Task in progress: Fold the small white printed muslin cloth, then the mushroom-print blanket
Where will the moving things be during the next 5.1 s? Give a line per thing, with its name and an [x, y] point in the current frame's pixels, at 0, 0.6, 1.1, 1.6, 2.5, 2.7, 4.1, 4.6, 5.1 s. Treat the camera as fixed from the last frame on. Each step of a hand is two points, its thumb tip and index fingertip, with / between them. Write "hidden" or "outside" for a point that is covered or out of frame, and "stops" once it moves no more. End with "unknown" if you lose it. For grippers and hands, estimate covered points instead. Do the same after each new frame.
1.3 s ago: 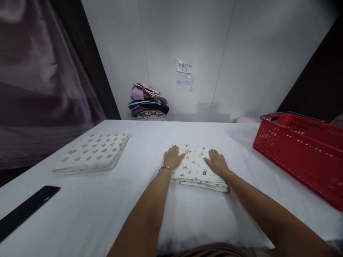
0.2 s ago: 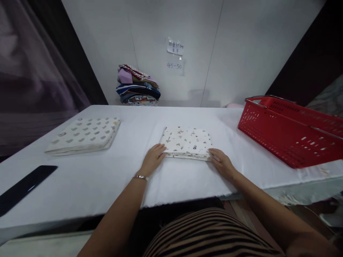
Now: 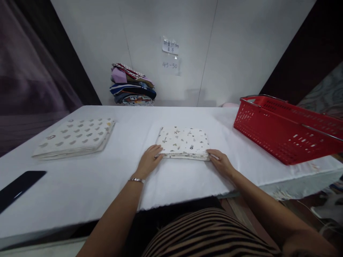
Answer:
left hand: [163, 154]/[163, 149] [163, 153]/[164, 149] [163, 153]/[164, 149] [163, 153]/[164, 149] [161, 152]/[163, 149] [160, 151]/[162, 148] [180, 152]/[179, 145] [182, 154]/[180, 146] [179, 145]/[178, 143]
right hand: [210, 156]/[206, 152] [209, 155]/[203, 154] [206, 152]/[204, 154] [212, 158]/[205, 156] [211, 155]/[205, 154] [210, 157]/[204, 156] [209, 161]/[204, 157] [190, 145]/[187, 138] [185, 144]/[186, 137]

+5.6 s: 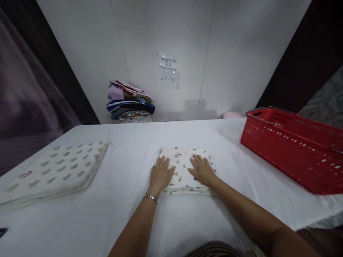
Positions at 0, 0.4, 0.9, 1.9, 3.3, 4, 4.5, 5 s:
left hand: [174, 167]/[169, 159] [173, 167]/[169, 159] [164, 164]/[160, 159] [171, 164]/[163, 157] stops
right hand: [190, 170]/[190, 160] [200, 163]/[201, 155] [205, 163]/[209, 154] [182, 159]/[183, 149] [201, 152]/[203, 155] [203, 156]/[205, 158] [203, 156]/[204, 158] [204, 155]/[208, 158]

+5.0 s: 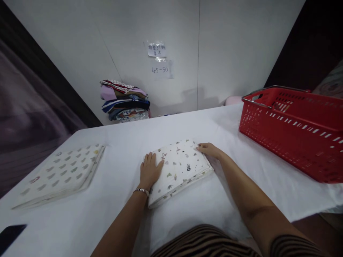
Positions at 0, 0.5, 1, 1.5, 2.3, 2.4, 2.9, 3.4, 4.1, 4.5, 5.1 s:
left hand: [162, 161]/[155, 154] [162, 161]/[155, 154] [163, 161]/[156, 154] [153, 167]/[149, 161] [151, 182]/[145, 176] [151, 182]/[145, 176] [161, 181]/[157, 170] [169, 185]/[167, 174] [166, 172]/[158, 163] [166, 169]/[158, 161] [161, 161]/[153, 154]
right hand: [196, 149]/[200, 152] [200, 157]/[205, 158] [203, 157]/[205, 158] [205, 157]/[208, 159] [205, 160]/[207, 158] [205, 160]/[206, 158] [207, 161]/[204, 156] [190, 168]/[189, 156] [180, 159]/[182, 146] [183, 154]/[186, 144] [184, 154]/[186, 144]

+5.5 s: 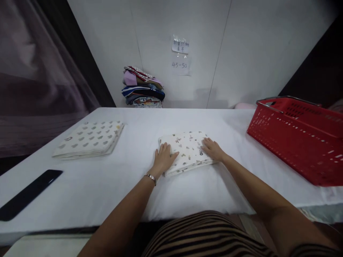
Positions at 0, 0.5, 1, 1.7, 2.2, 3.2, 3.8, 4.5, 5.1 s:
small white printed muslin cloth: [186, 151] [186, 151] [188, 152] [188, 150] [186, 148] [188, 165] [187, 164] [187, 165] [184, 165]
left hand: [177, 151]/[169, 143] [175, 156]/[171, 149] [172, 176]/[178, 165] [169, 171]/[181, 159] [164, 163]/[177, 149] [164, 141]/[163, 141] [162, 142]/[161, 140] [169, 141]/[170, 144] [179, 149]/[178, 141]
right hand: [201, 145]/[201, 140] [205, 148]/[203, 144] [215, 164]/[208, 155] [214, 159]/[206, 151] [219, 151]/[207, 144] [199, 138]/[197, 133] [196, 139]/[194, 135] [189, 139]/[188, 142] [185, 146]/[183, 139]

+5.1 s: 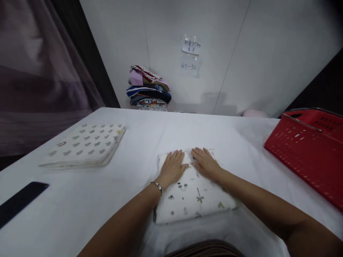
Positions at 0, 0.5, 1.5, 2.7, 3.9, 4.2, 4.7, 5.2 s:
small white printed muslin cloth: [193, 186] [193, 185] [195, 182] [201, 186] [198, 187] stops
left hand: [187, 164]/[185, 154] [187, 164]/[185, 153] [187, 162]/[184, 151] [170, 181]/[168, 171] [170, 163]/[169, 160] stops
right hand: [194, 161]/[191, 152] [197, 164]/[197, 151] [222, 178]/[224, 164] [234, 173]/[228, 166] [213, 149]/[213, 147] [213, 149]/[215, 148] [211, 146]/[211, 143] [210, 148]/[209, 146]

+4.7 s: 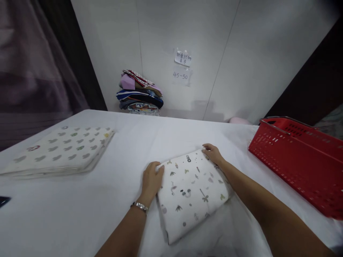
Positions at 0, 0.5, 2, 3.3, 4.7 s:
right hand: [203, 150]/[202, 147] [202, 151]/[201, 150] [191, 160]/[191, 150] [191, 161]/[193, 149] [196, 162]/[197, 151]

